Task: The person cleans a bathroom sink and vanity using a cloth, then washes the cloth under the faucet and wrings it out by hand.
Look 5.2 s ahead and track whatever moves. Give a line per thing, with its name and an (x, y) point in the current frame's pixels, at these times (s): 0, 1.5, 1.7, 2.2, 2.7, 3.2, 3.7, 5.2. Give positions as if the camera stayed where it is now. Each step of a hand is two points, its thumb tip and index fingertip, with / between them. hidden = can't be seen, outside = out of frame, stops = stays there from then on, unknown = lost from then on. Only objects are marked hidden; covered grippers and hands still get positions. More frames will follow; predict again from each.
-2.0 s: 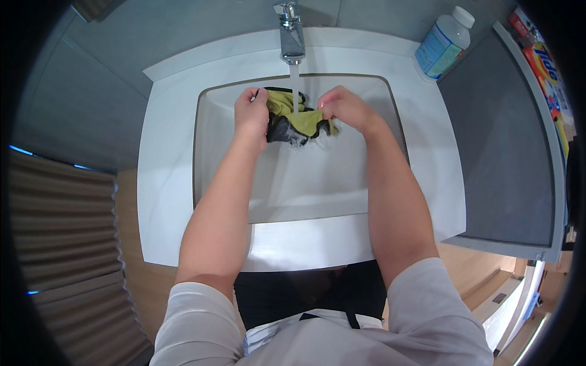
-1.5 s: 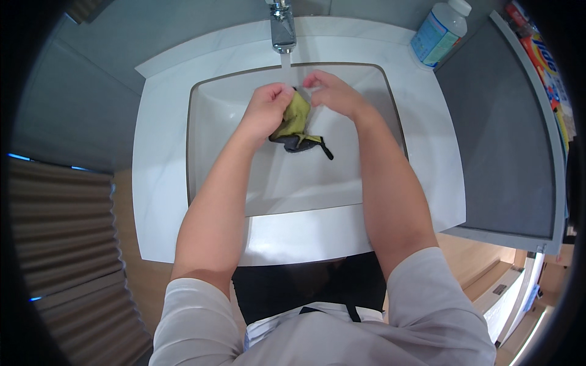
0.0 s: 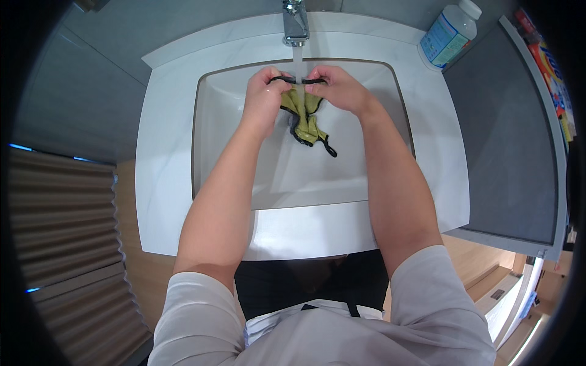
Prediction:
green and dark gray cloth: (301, 112) (302, 107) (294, 107) (304, 102) (309, 110) (299, 99) (291, 101) (295, 103)
left hand: (289, 80)/(287, 83) (296, 75)/(303, 79) (294, 79)/(297, 78) (281, 72)/(284, 83) (306, 78)/(304, 83) (277, 87)/(274, 81) (283, 67)/(292, 64) (289, 92)/(282, 57)
right hand: (304, 83)/(311, 86) (314, 70)/(308, 77) (301, 71)/(292, 80) (306, 76)/(306, 73) (302, 73)/(302, 81) (312, 72)/(310, 73) (306, 62)/(299, 78) (302, 84)/(302, 82)

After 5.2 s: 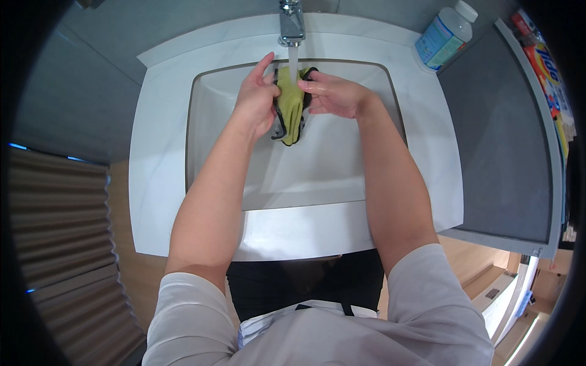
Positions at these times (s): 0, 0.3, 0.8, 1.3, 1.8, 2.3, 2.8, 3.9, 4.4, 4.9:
green and dark gray cloth: (290, 103) (303, 104) (297, 98) (292, 102) (290, 107) (308, 101) (296, 102) (303, 102) (291, 104) (298, 108)
left hand: (285, 92)/(278, 58) (283, 90)/(275, 78) (288, 78)/(293, 82) (274, 77)/(274, 82) (275, 81)/(274, 90) (296, 110)/(293, 100) (280, 96)/(272, 86) (268, 83)/(274, 81) (256, 78)/(264, 78) (299, 83)/(293, 97)
right hand: (297, 85)/(297, 83) (299, 82)/(294, 74) (303, 86)/(293, 68) (300, 80)/(304, 92) (290, 90)/(289, 87) (320, 68)/(314, 72) (313, 105)/(308, 93) (315, 80)/(306, 82) (288, 82)/(287, 91) (297, 86)/(295, 92)

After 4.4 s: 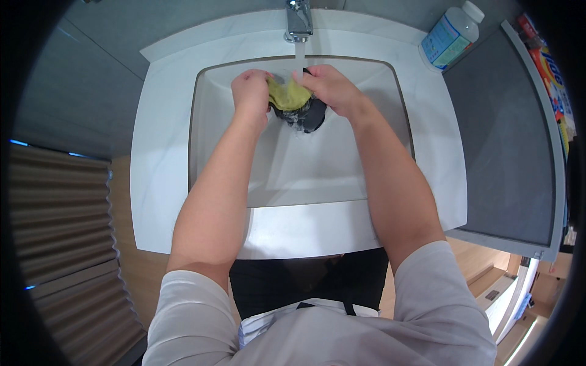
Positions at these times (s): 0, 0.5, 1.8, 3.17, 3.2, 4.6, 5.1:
green and dark gray cloth: (297, 101) (303, 105) (315, 94) (303, 96) (303, 96) (316, 94) (322, 92)
left hand: (261, 73)/(270, 73) (305, 80)/(298, 93) (279, 66)/(289, 72) (267, 66)/(271, 68) (268, 68)/(271, 69) (276, 81)/(277, 65) (281, 75)/(286, 70)
right hand: (294, 78)/(292, 87) (303, 82)/(301, 89) (327, 60)/(322, 67) (314, 70)/(306, 74) (316, 67)/(306, 72) (318, 77)/(313, 78) (327, 67)/(320, 71)

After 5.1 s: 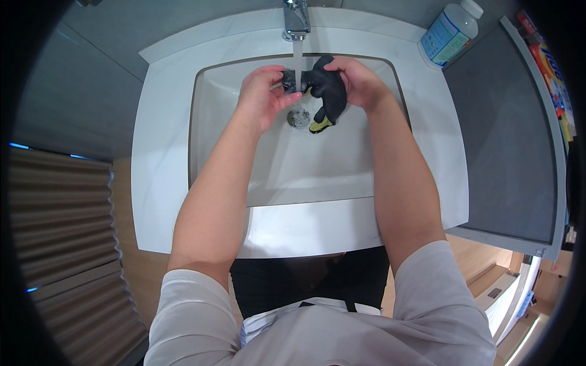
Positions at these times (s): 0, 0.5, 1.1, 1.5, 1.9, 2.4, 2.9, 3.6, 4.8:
green and dark gray cloth: (321, 91) (303, 97) (307, 111) (294, 105) (302, 93) (302, 100) (299, 102) (310, 97) (302, 84)
left hand: (280, 74)/(285, 70) (258, 74)/(257, 75) (295, 82)/(294, 93) (275, 71)/(279, 77) (278, 71)/(279, 78) (276, 67)/(279, 77) (279, 74)/(276, 74) (299, 94)/(296, 103) (277, 68)/(281, 72)
right hand: (326, 66)/(319, 70) (308, 75)/(300, 77) (306, 87)/(302, 91) (304, 102)/(312, 100) (320, 64)/(321, 69) (308, 75)/(310, 81) (314, 93)/(315, 97) (314, 64)/(308, 68) (310, 73)/(306, 76)

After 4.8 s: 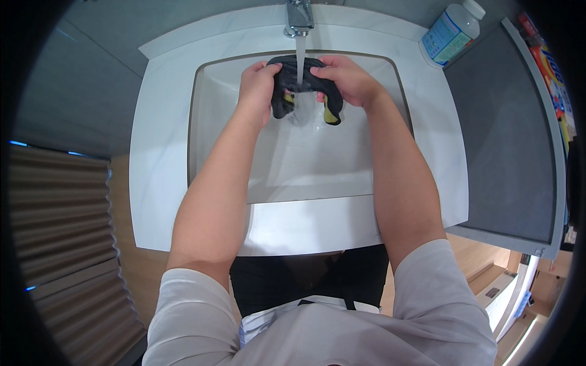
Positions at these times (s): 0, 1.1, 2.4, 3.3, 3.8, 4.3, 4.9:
green and dark gray cloth: (303, 81) (276, 85) (268, 82) (271, 75) (276, 77) (277, 80) (297, 98)
left hand: (278, 64)/(282, 69) (241, 64)/(255, 60) (225, 68)/(226, 67) (228, 64)/(235, 60) (229, 65)/(235, 61) (239, 64)/(245, 62) (289, 75)/(293, 83)
right hand: (311, 69)/(307, 73) (308, 94)/(314, 94) (308, 66)/(301, 67) (306, 73)/(300, 71) (308, 69)/(304, 74) (315, 64)/(310, 70) (309, 57)/(312, 73)

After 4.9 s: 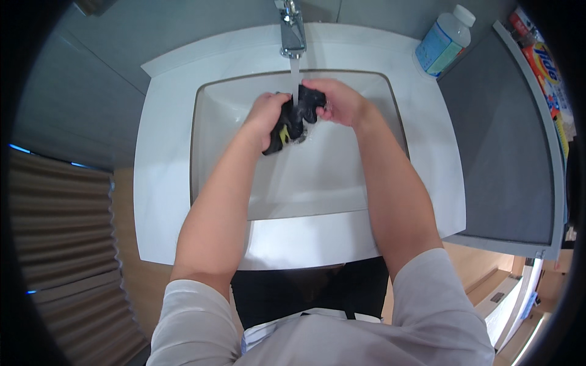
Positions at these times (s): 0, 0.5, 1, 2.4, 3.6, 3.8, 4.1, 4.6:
green and dark gray cloth: (294, 116) (298, 128) (297, 128) (301, 113) (308, 99) (306, 112) (304, 102) (298, 107)
chrome faucet lever: (289, 4) (289, 4) (305, 2) (292, 1) hidden hidden hidden hidden
left hand: (286, 94)/(291, 101) (305, 113)/(301, 112) (298, 115)/(294, 105) (269, 110)/(269, 105) (268, 139)/(271, 128) (304, 129)/(309, 96) (301, 116)/(305, 94) (288, 97)/(288, 77)
right hand: (305, 76)/(308, 92) (313, 95)/(322, 106) (337, 40)/(334, 13) (347, 133)/(334, 126) (323, 104)/(315, 95) (309, 119)/(299, 109) (311, 112)/(304, 99) (294, 113)/(296, 117)

